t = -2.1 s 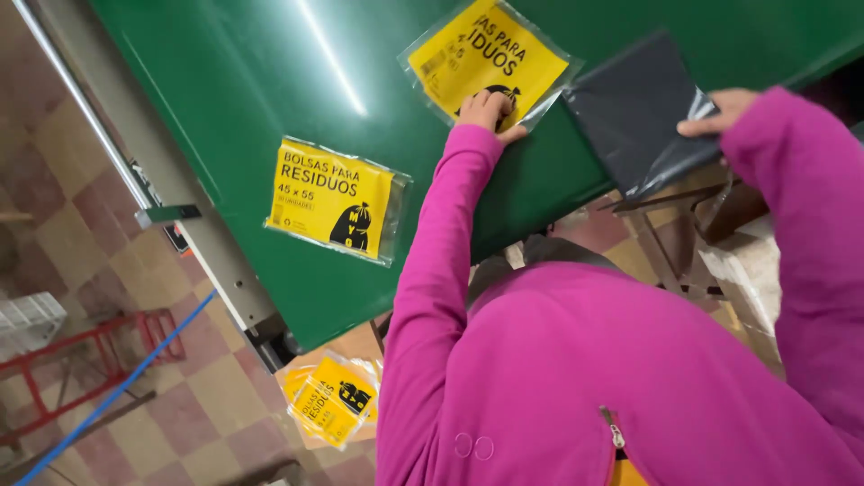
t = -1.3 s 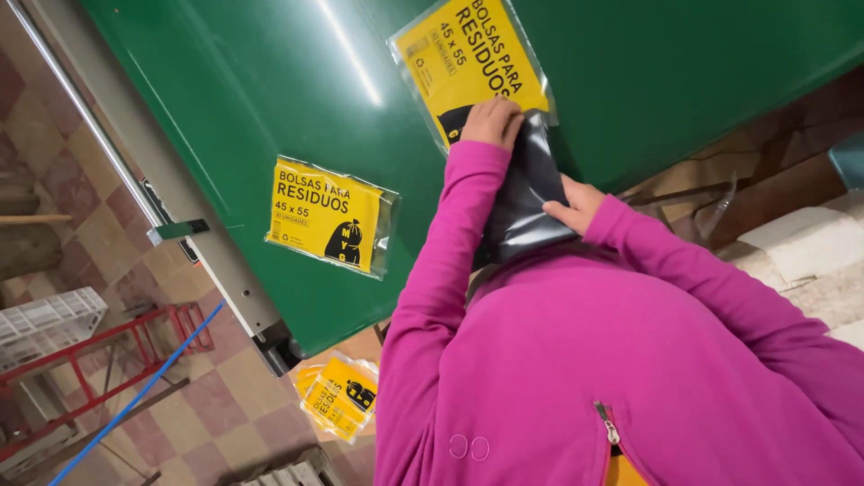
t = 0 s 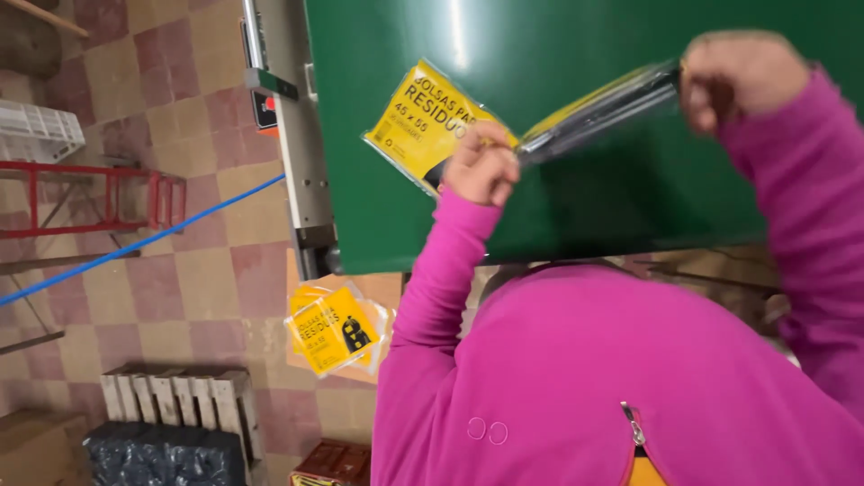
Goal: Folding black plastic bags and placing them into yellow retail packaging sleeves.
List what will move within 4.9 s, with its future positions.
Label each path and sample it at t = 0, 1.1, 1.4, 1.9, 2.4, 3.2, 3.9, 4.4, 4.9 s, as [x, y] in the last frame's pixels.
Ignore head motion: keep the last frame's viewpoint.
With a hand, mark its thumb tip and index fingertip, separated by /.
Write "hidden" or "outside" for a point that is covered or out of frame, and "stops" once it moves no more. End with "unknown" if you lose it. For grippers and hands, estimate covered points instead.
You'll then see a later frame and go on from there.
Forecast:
yellow packaging sleeve: [594, 105] [439, 137] [438, 133] [557, 191] outside outside outside outside outside
yellow packaging sleeve: [425, 128] hidden hidden [524, 172] outside outside outside outside outside
left hand: [504, 169]/[502, 153] [478, 140]/[432, 93] [480, 153]/[434, 99] [575, 249]/[550, 190] [786, 460]/[805, 449] outside outside outside outside
right hand: [696, 73]/[695, 97] [519, 132]/[526, 129] [511, 140]/[518, 143] [582, 270]/[592, 271] outside outside outside outside outside

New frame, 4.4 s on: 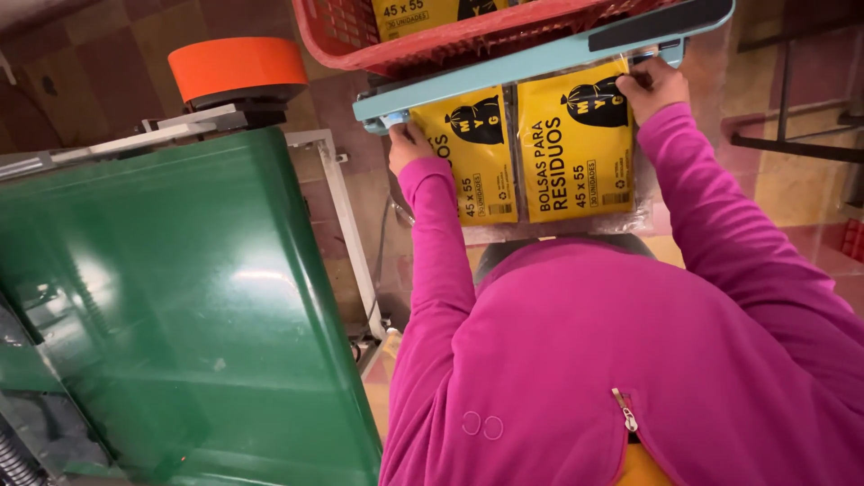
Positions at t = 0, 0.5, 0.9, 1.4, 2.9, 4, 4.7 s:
yellow packaging sleeve: [466, 159] [456, 162] [466, 166] [466, 166] [464, 169] [471, 175] [431, 182]
yellow packaging sleeve: [576, 143] [578, 149] [594, 150] [603, 156] [584, 150] [582, 148] [493, 198]
left hand: [409, 120]/[407, 126] [534, 140]/[513, 121] [586, 142]/[584, 94] [590, 141]/[589, 100] [482, 229]/[470, 207] [462, 177]/[448, 169] [470, 200]/[454, 188]
right hand: [623, 78]/[633, 71] [626, 74]/[644, 76] [577, 44]/[589, 36] [577, 55]/[594, 41] [578, 57]/[590, 42] [614, 122]/[655, 101] [523, 197]/[525, 181]

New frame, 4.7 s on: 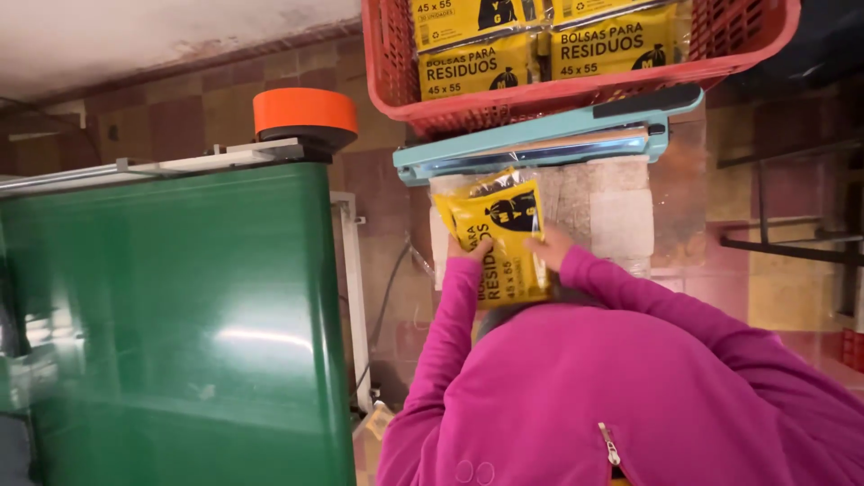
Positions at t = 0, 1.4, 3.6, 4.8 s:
folded black plastic bags: hidden hidden [260, 319] [231, 333]
left hand: [484, 237]/[471, 228] [375, 372]/[367, 385] [258, 388]/[258, 378] [246, 345]/[215, 347]
right hand: [532, 239]/[535, 228] [531, 83]/[504, 80] [222, 274]/[204, 263] [227, 364]/[203, 349]

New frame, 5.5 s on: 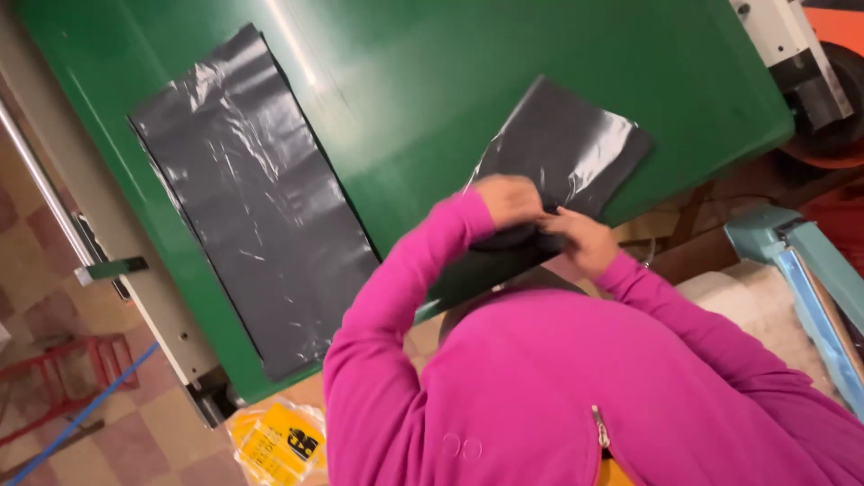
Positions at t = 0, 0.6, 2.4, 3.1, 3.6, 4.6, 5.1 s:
folded black plastic bags: [254, 203] [254, 203] [300, 192] [290, 251] [272, 286] [374, 248] [294, 328]
left hand: [526, 210]/[519, 208] [480, 179]/[453, 170] [247, 246]/[248, 247] [253, 248]/[257, 247] [234, 304]/[219, 294] [337, 241]/[327, 242] [277, 351]/[262, 344]
right hand: [560, 237]/[551, 225] [605, 186]/[621, 176] [312, 105]/[308, 68] [331, 241]/[317, 240] [366, 275]/[356, 272] [424, 247]/[421, 253] [366, 249]/[365, 230]

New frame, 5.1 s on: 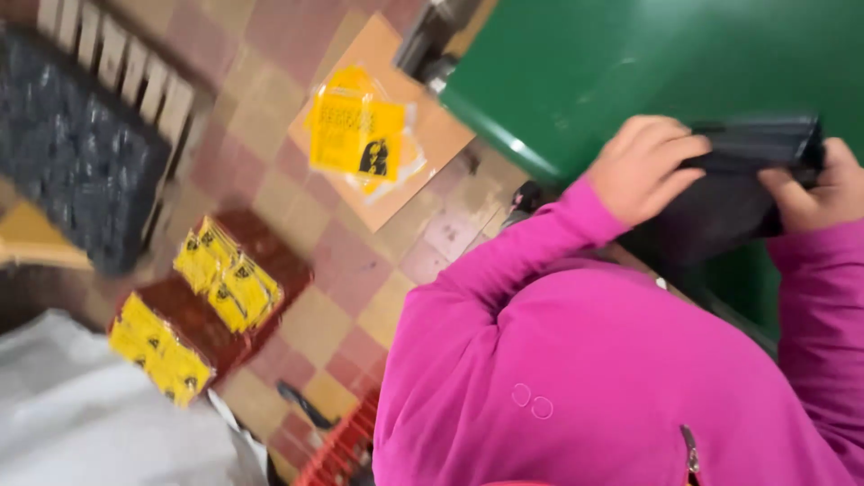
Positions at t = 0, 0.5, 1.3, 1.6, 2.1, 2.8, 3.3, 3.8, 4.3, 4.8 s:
folded black plastic bags: [736, 182] [729, 190] [716, 234] [726, 267] [673, 232] [642, 222] [634, 224] [628, 217] [646, 203] [638, 191]
yellow packaging sleeve: [359, 136] [361, 143] [535, 62] [743, 63] [763, 78] [710, 62] [713, 66] [707, 63] [718, 69] [684, 40]
left hand: [686, 170]/[687, 146] [412, 158]/[398, 153] [592, 112]/[592, 105] [709, 154]/[705, 147] [731, 173]/[742, 145] [716, 137]/[722, 136] [719, 137]/[722, 132] [726, 147]/[745, 143] [619, 164]/[606, 140] [578, 123]/[572, 123]
right hand: [760, 178]/[787, 166] [732, 194]/[723, 198] [765, 246]/[762, 229] [762, 295]/[763, 270] [696, 249]/[718, 221] [669, 231]/[690, 212] [674, 211]/[706, 179] [670, 194]/[695, 167] [721, 184]/[732, 171] [716, 145]/[722, 137]

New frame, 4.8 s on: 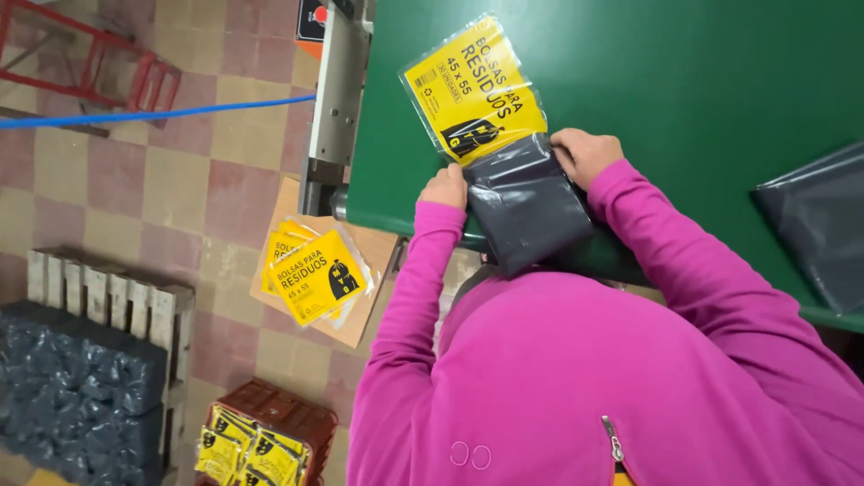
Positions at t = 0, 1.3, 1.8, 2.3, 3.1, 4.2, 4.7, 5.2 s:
folded black plastic bags: [821, 227] hidden hidden hidden [845, 210] [713, 227] [700, 219] [700, 275]
yellow packaging sleeve: [475, 92] [316, 153] [447, 141] [518, 134] stops
yellow packaging sleeve: [319, 277] [319, 277] [316, 269] [314, 270] [743, 92] [744, 77] [713, 81] [713, 199]
left hand: [457, 176]/[452, 178] [379, 158]/[367, 162] [358, 252]/[346, 255] [335, 251]/[334, 247] [717, 160]/[713, 156] [735, 167]/[742, 143] [638, 161]/[624, 152] [631, 245]/[631, 234]

